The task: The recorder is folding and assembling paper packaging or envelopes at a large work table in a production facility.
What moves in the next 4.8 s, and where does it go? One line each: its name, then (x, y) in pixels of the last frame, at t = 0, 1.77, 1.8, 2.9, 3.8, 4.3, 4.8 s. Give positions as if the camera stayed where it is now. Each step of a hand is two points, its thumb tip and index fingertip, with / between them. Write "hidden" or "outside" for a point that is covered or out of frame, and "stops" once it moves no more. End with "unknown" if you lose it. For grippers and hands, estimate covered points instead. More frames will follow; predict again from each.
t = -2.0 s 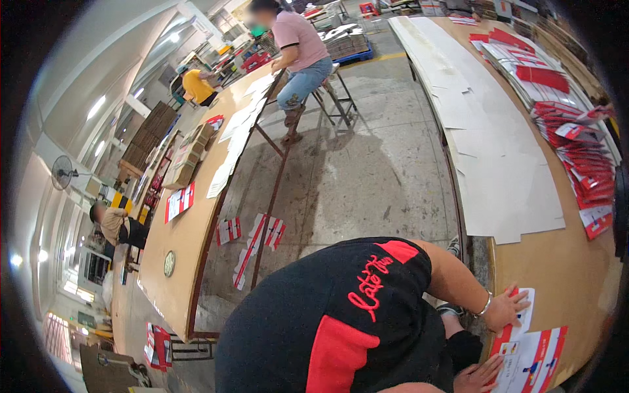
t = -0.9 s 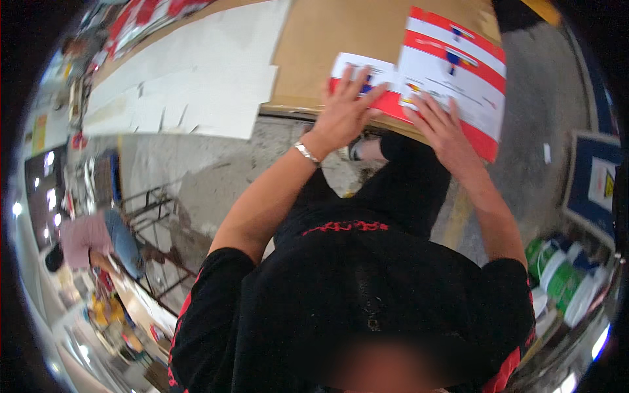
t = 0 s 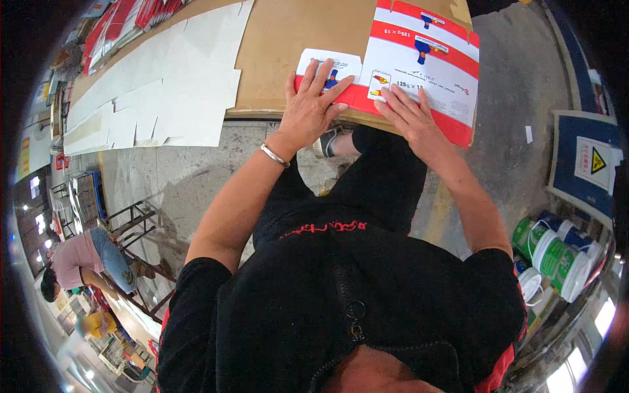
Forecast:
red and white printed carton blank: (413, 74) (411, 77) (409, 77) (408, 93) outside outside outside
left hand: (345, 105)/(353, 80) (372, 94)/(367, 63) (373, 92)/(367, 60) (381, 84)/(376, 65) (252, 121)/(236, 95) (241, 137)/(220, 112) (255, 126)/(231, 98)

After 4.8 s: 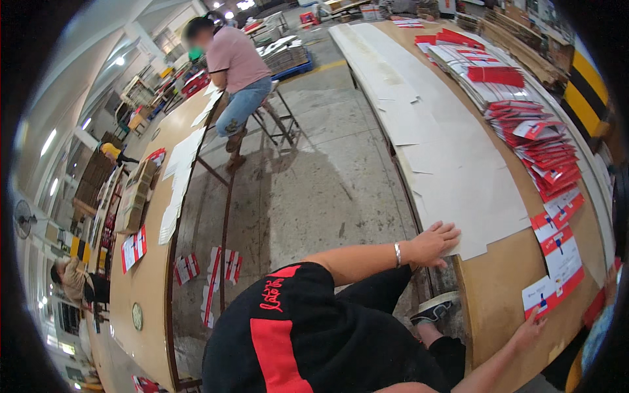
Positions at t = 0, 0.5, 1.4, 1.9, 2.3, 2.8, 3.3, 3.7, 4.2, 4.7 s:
red and white printed carton blank: (557, 267) (558, 267) (568, 224) stops
red and white printed carton blank: (477, 211) (477, 211) (477, 211) (477, 211) (479, 213) (494, 282) (499, 329) (496, 334) (503, 340) (490, 385)
left hand: (440, 266)/(458, 239) (184, 295)/(173, 64) (205, 311)/(134, 203) (451, 241)/(459, 208) (447, 248)/(451, 238) (465, 323)/(474, 314) (468, 307)/(470, 298) (474, 330)/(477, 323) (476, 359)/(496, 350) (463, 364)/(488, 360)
right hand: (537, 307)/(547, 317) (539, 309)/(542, 315) (532, 314)/(537, 314) (525, 318)/(533, 313) (523, 318)/(531, 313) (474, 330)/(492, 317) outside outside outside outside/(471, 388)

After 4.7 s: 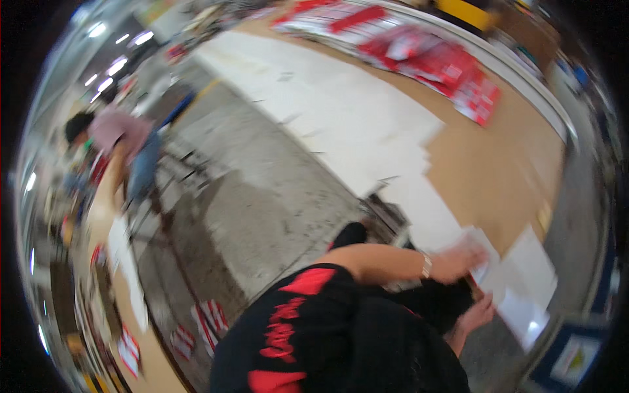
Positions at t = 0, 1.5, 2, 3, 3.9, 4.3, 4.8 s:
red and white printed carton blank: (501, 275) (493, 229) (498, 231) (506, 236) (507, 237) (513, 243) (514, 139)
left hand: (462, 273)/(484, 256) (397, 209)/(422, 186) (429, 183)/(425, 173) (444, 232)/(459, 216) (452, 235)/(462, 209) (464, 246)/(465, 221) (360, 208)/(360, 171)
right hand: (491, 293)/(487, 288) (450, 266)/(463, 243) (452, 265)/(466, 243) (463, 266)/(464, 244) (467, 271)/(464, 248) (443, 290)/(448, 276) (531, 179)/(537, 171)

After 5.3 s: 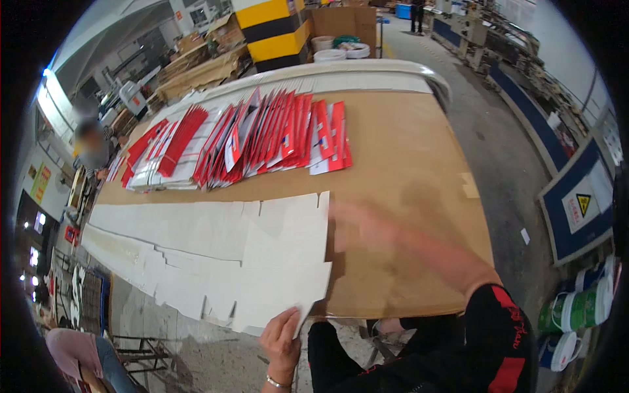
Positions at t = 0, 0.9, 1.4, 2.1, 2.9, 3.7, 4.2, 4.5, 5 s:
red and white printed carton blank: (290, 260) (435, 270) (444, 256) (477, 252) (432, 253) (440, 269) (443, 255) (445, 257) (446, 251)
left hand: (297, 324)/(298, 314) (391, 300)/(389, 290) (441, 290)/(436, 273) (451, 314)/(464, 282) (360, 317)/(372, 302) (379, 287)/(375, 285) (396, 311)/(382, 273) (343, 305)/(354, 279) (360, 265)/(341, 254)
right hand: (337, 238)/(327, 216) (486, 318)/(490, 305) unknown

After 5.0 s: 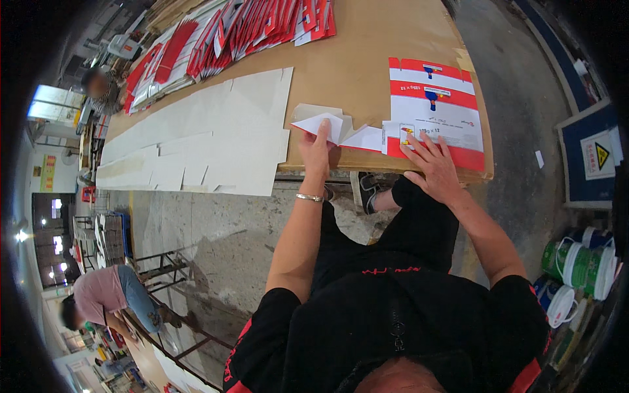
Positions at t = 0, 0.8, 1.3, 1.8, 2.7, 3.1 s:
red and white printed carton blank: (421, 118) (427, 116) (428, 119) (426, 122) (427, 100) (403, 26)
left hand: (324, 123)/(309, 120) (376, 153)/(377, 125) (374, 151)/(376, 127) (374, 153)/(376, 128) (392, 176)/(378, 137) (286, 201)/(262, 174)
right hand: (407, 174)/(404, 146) (422, 157)/(402, 140) (422, 162)/(401, 144) (420, 165)/(401, 148) (450, 159)/(446, 151) (423, 48)/(424, 46)

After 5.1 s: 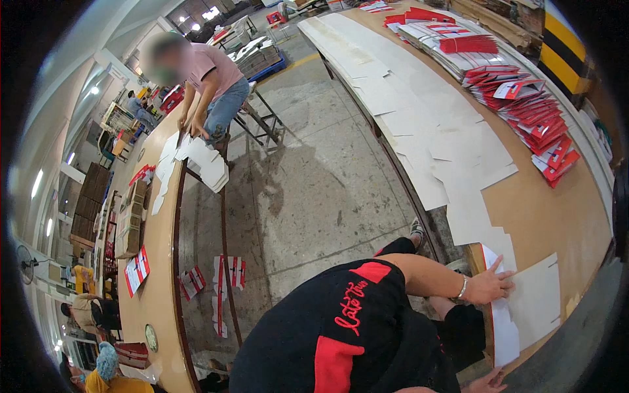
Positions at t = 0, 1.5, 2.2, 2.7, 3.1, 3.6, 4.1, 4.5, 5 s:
red and white printed carton blank: (511, 290) (527, 283) (528, 286) (524, 288) (524, 294) (526, 294) (525, 296) stops
left hand: (497, 305)/(507, 295) (471, 259)/(479, 257) (493, 276)/(508, 252) (453, 234)/(482, 224) (482, 225)/(475, 193) (484, 257)/(505, 249) (484, 274)/(503, 265) (484, 275)/(501, 265) (483, 276)/(498, 267)
right hand: (498, 362)/(509, 372) (518, 341)/(530, 329) (502, 324)/(521, 311) (482, 308)/(506, 294) (481, 312)/(504, 297) (501, 314)/(510, 291) (495, 311)/(505, 292) (490, 315)/(500, 294) (481, 317)/(496, 300)

